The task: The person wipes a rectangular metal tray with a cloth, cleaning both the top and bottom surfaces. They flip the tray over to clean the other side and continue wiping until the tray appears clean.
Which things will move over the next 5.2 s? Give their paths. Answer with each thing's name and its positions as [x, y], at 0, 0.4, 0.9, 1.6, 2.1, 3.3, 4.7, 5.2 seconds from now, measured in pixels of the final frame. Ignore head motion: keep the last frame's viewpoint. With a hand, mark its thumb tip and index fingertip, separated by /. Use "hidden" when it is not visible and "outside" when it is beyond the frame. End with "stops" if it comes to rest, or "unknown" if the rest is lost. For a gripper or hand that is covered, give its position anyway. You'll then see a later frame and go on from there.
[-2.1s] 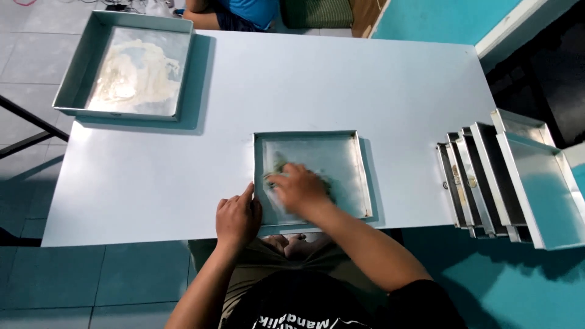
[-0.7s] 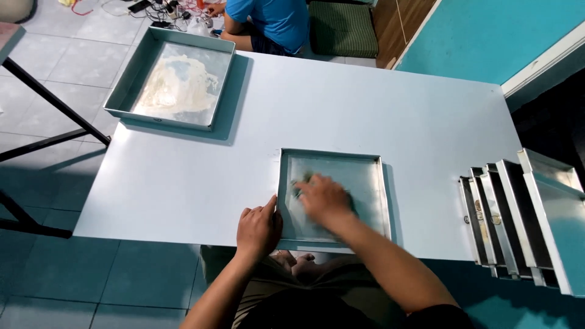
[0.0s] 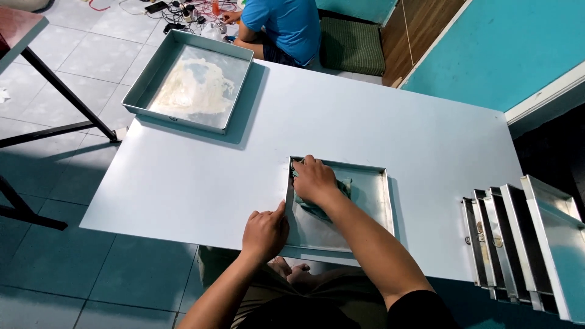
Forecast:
green cleaning cloth: [324, 194] [334, 209] [369, 201] [365, 214] [338, 214] [361, 203] [374, 224] [412, 207]
right hand: [296, 179]/[296, 167] [304, 225]/[294, 212] [337, 194]/[335, 181] [365, 204]/[368, 193] [330, 237]/[327, 197] [352, 193]/[366, 182] [340, 242]/[340, 243] [376, 202]/[382, 197]

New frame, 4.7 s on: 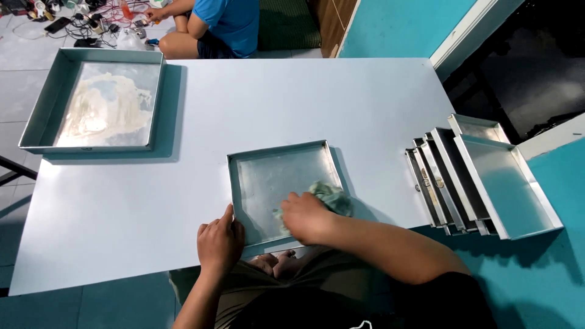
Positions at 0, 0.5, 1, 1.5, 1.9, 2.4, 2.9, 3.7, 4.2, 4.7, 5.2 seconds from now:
green cleaning cloth: [325, 201] [361, 173] [333, 164] [281, 193] [303, 178] [304, 178] [276, 177] [289, 179] [282, 184] [279, 182] [283, 173]
right hand: [297, 229]/[298, 229] [326, 178]/[332, 172] [299, 164]/[299, 161] [270, 192]/[257, 182] [276, 190]/[277, 177] [278, 171]/[278, 161] [250, 175]/[247, 167] [258, 175]/[257, 166] [251, 180]/[243, 167] [246, 195]/[245, 185] [241, 164]/[241, 162]

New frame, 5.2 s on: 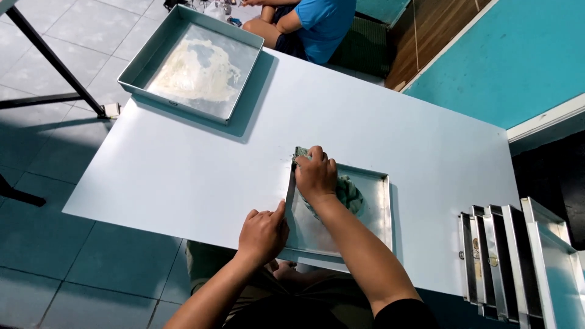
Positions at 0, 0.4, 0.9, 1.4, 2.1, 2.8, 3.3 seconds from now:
green cleaning cloth: [336, 190] [324, 195] [328, 196] [369, 235] [428, 243] [451, 269] hidden
shallow square metal tray: [338, 210] [337, 210] [339, 211] [338, 215] [324, 203] [366, 193] [495, 230]
left hand: [283, 221]/[285, 206] [283, 221]/[286, 207] [283, 224]/[284, 207] [282, 222]/[283, 203] [274, 216]/[267, 195] [325, 252]/[314, 212] [359, 266]/[348, 215]
right hand: [300, 167]/[300, 165] [307, 174]/[297, 167] [303, 182]/[296, 178] [349, 249]/[347, 256] [397, 230]/[405, 209] [372, 297]/[371, 257] [453, 307]/[442, 315]

